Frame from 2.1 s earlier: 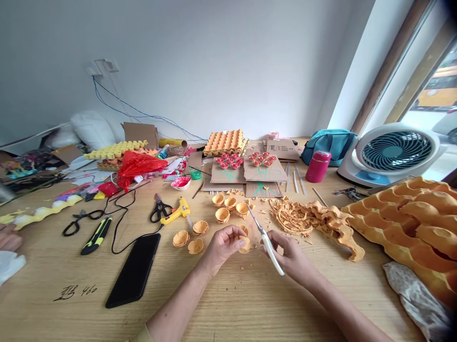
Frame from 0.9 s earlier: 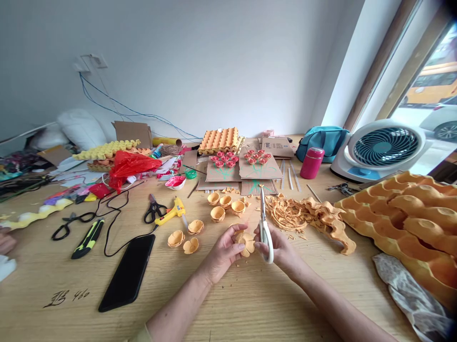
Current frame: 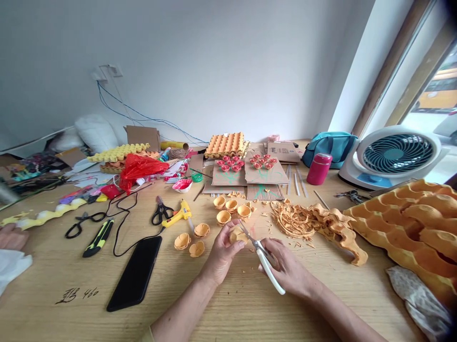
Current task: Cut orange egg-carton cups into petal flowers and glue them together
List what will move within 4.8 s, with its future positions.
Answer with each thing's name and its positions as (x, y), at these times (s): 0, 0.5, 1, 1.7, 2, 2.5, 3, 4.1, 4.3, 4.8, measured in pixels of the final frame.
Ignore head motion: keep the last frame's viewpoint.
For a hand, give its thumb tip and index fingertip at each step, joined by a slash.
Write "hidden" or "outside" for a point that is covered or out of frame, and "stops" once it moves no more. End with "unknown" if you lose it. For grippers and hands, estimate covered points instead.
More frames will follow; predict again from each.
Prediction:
right hand: (258, 265)/(265, 263) (256, 267)/(260, 264) (256, 267)/(264, 267) (257, 265)/(268, 268) (258, 262)/(270, 269) (260, 254)/(265, 260) (260, 260)/(264, 263) (258, 264)/(265, 264) (258, 265)/(268, 267) (257, 258)/(268, 265)

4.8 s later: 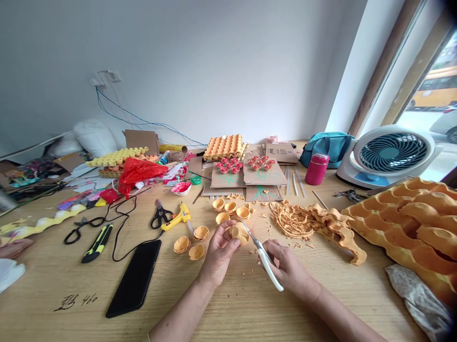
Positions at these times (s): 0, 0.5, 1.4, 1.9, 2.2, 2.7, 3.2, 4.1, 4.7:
white-handled scissors: (262, 254) (275, 236) (259, 250) (258, 254) (258, 253) (259, 256) (260, 257) (260, 258) (264, 247)
orange egg-carton cup: (239, 234) (252, 245) (240, 237) (242, 238) (244, 240) (246, 243) (247, 243) (240, 241) (245, 245)
left hand: (240, 240)/(234, 225) (258, 254)/(251, 235) (239, 236)/(238, 232) (242, 237)/(240, 237) (245, 240)/(244, 239) (248, 243)/(247, 241) (247, 243)/(248, 242) (243, 245)/(243, 245) (245, 244)/(244, 244)
right hand: (257, 260)/(268, 266) (261, 253)/(265, 245) (260, 257)/(268, 263) (261, 259)/(263, 259) (260, 260)/(262, 257) (262, 264)/(263, 258) (263, 264)/(267, 264) (261, 266)/(269, 269) (260, 251)/(270, 261)

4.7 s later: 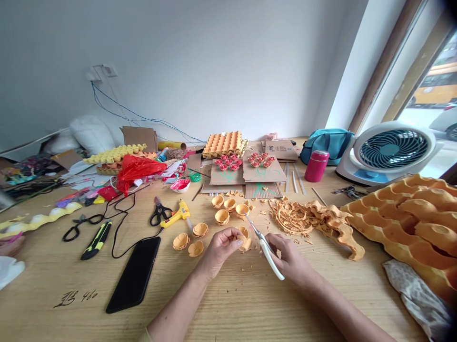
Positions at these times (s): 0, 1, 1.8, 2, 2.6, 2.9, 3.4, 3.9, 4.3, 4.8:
white-handled scissors: (263, 243) (259, 254) (261, 255) (260, 254) (267, 236) (271, 231) (271, 232) (269, 236) (258, 249) (259, 255)
orange egg-carton cup: (244, 242) (242, 243) (242, 242) (242, 241) (246, 250) (251, 253) (251, 244) (247, 238) (239, 230) (237, 232)
left hand: (244, 241)/(243, 240) (244, 241)/(244, 242) (245, 242)/(243, 244) (244, 243)/(243, 245) (256, 258)/(254, 245) (260, 268)/(258, 240) (260, 257)/(254, 232) (252, 247)/(246, 226) (242, 238)/(235, 218) (244, 238)/(233, 219)
right hand: (259, 248)/(269, 258) (260, 261)/(265, 262) (262, 261)/(268, 262) (260, 261)/(268, 264) (257, 252)/(262, 247) (260, 247)/(263, 239) (258, 248)/(262, 237) (257, 250)/(264, 246) (253, 258)/(264, 262) (252, 261)/(261, 264)

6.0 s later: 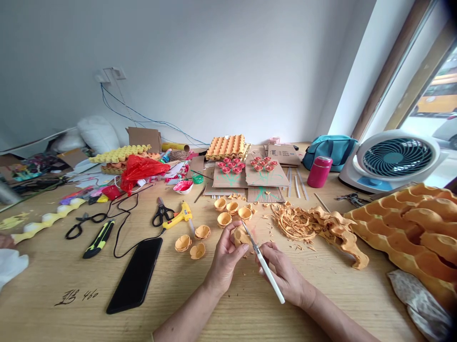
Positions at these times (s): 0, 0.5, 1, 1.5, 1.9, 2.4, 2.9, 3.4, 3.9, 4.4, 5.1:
white-handled scissors: (262, 260) (263, 260) (265, 246) (276, 239) (269, 244) (261, 252) (260, 254) (260, 256) stops
orange egg-carton cup: (241, 237) (241, 234) (245, 237) (254, 247) (252, 254) (243, 240) (245, 241) (249, 243) (249, 244) (248, 246) (243, 244)
left hand: (248, 245)/(240, 225) (244, 241)/(237, 222) (251, 246)/(243, 225) (261, 258)/(254, 234) (260, 257)/(258, 242) (244, 237)/(241, 238) (246, 240)/(245, 241) (251, 242)/(248, 244) (253, 243)/(251, 244) (251, 244)/(250, 242) (248, 243)/(246, 243)
right hand: (256, 264)/(263, 271) (256, 264)/(266, 272) (258, 255)/(262, 258) (263, 254)/(265, 245) (259, 256)/(266, 254) (263, 258)/(269, 262) (261, 260)/(265, 260) (259, 264)/(262, 259) (258, 268)/(263, 260) (261, 266)/(265, 265) (260, 264)/(269, 269)

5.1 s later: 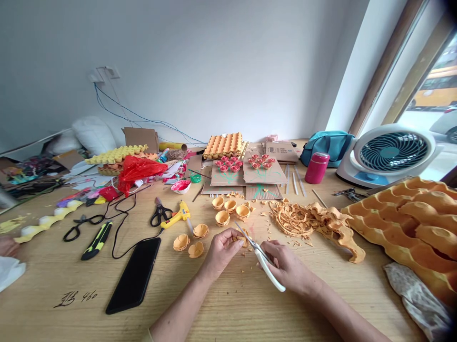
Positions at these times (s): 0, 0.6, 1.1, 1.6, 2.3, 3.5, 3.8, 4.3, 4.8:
white-handled scissors: (260, 255) (259, 253) (259, 256) (258, 256) (265, 239) (272, 235) (269, 237) (264, 251) (258, 254)
orange egg-carton cup: (241, 241) (242, 242) (242, 242) (243, 243) (245, 246) (250, 242) (246, 237) (236, 230) (236, 231)
left hand: (246, 241)/(244, 241) (244, 240)/(243, 239) (244, 241)/(245, 241) (245, 242)/(245, 242) (248, 245)/(247, 244) (258, 254)/(251, 231) (250, 244)/(244, 226) (241, 239)/(235, 218) (240, 236)/(232, 220)
right hand: (258, 261)/(267, 266) (259, 258)/(269, 266) (257, 263)/(264, 265) (258, 262)/(264, 264) (260, 253)/(263, 252) (257, 251)/(262, 240) (258, 251)/(262, 247) (267, 242)/(258, 264) (254, 262)/(260, 266)

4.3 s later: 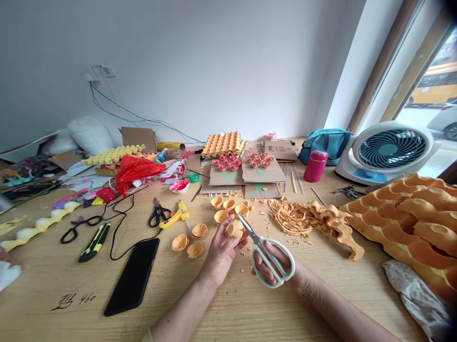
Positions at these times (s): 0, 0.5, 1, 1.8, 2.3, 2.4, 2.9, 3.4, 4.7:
white-handled scissors: (263, 250) (257, 253) (257, 256) (258, 256) (258, 256) (258, 256) (258, 256) (257, 254) (278, 225)
left hand: (240, 239)/(233, 218) (238, 236)/(231, 220) (242, 238)/(234, 223) (244, 240)/(236, 227) (243, 240)/(235, 227) (243, 240)/(235, 226) (240, 237)/(231, 223) (237, 236)/(231, 222) (239, 235)/(238, 224)
right hand: (266, 241)/(257, 264) (253, 261)/(259, 265) (251, 261)/(253, 265) (251, 261)/(255, 267) (252, 261)/(257, 268) (252, 261)/(258, 268) (252, 260)/(258, 268) (251, 259)/(260, 268) (265, 239)/(266, 232)

